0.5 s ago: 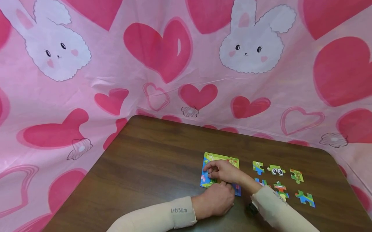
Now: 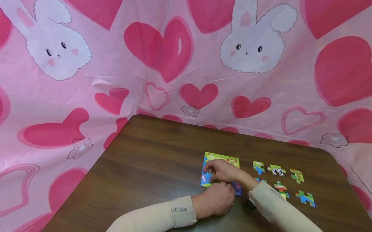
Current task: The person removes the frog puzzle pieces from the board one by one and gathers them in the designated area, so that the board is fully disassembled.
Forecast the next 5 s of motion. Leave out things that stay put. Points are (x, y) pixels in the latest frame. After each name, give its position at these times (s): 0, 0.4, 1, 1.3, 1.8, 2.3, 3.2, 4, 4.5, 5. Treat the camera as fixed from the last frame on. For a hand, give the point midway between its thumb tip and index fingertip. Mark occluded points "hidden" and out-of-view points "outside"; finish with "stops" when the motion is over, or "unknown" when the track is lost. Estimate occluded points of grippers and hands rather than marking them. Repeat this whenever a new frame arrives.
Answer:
blue corner puzzle piece with pink lotus: (208, 179) (208, 178) (210, 175) (210, 174) (215, 171) (226, 167) (270, 185) (272, 201) (267, 203) (267, 203)
left hand: (231, 202) (231, 203) (232, 201) (232, 201) (232, 201) (232, 200) (212, 172) unknown
right hand: (209, 179) (210, 178) (209, 169) (209, 168) (214, 163) (227, 157) (270, 174) (271, 190) (266, 193) (268, 195)

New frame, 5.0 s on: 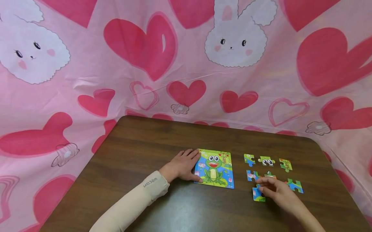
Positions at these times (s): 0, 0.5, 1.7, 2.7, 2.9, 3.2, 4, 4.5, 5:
right hand: (258, 187) (259, 187) (221, 171) (210, 172) (211, 172) (211, 173) (211, 174) (212, 172) (219, 169)

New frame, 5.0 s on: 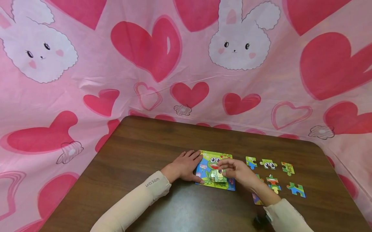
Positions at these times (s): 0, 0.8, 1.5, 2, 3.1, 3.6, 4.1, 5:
green frog belly puzzle piece: (219, 176) (241, 173) (260, 176) (271, 182) (286, 203) stops
right hand: (220, 170) (242, 167) (260, 169) (273, 174) (286, 196) (286, 196) (285, 188) (258, 171)

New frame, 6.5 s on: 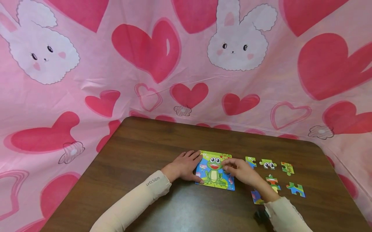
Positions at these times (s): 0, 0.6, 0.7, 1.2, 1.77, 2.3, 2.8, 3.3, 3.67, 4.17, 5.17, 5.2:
blue corner puzzle piece with frog leg: (228, 182) (228, 182) (228, 182) (228, 181) (227, 179) (227, 179) (229, 177) (237, 176) (252, 176) (280, 184) (309, 210) (309, 210)
right hand: (223, 168) (221, 171) (221, 170) (223, 172) (223, 175) (222, 176) (225, 168) (236, 167) (251, 167) (279, 174) (305, 199) (305, 199)

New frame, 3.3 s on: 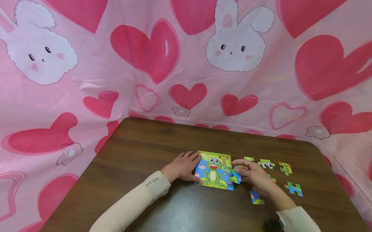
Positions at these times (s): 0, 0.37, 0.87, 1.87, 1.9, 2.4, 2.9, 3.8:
blue corner puzzle piece with frog leg: (235, 177) (251, 176) (278, 184) (307, 209) (307, 209) (304, 208) stops
right hand: (235, 167) (249, 167) (277, 174) (303, 198) (303, 199) (303, 203) (305, 202) (306, 192)

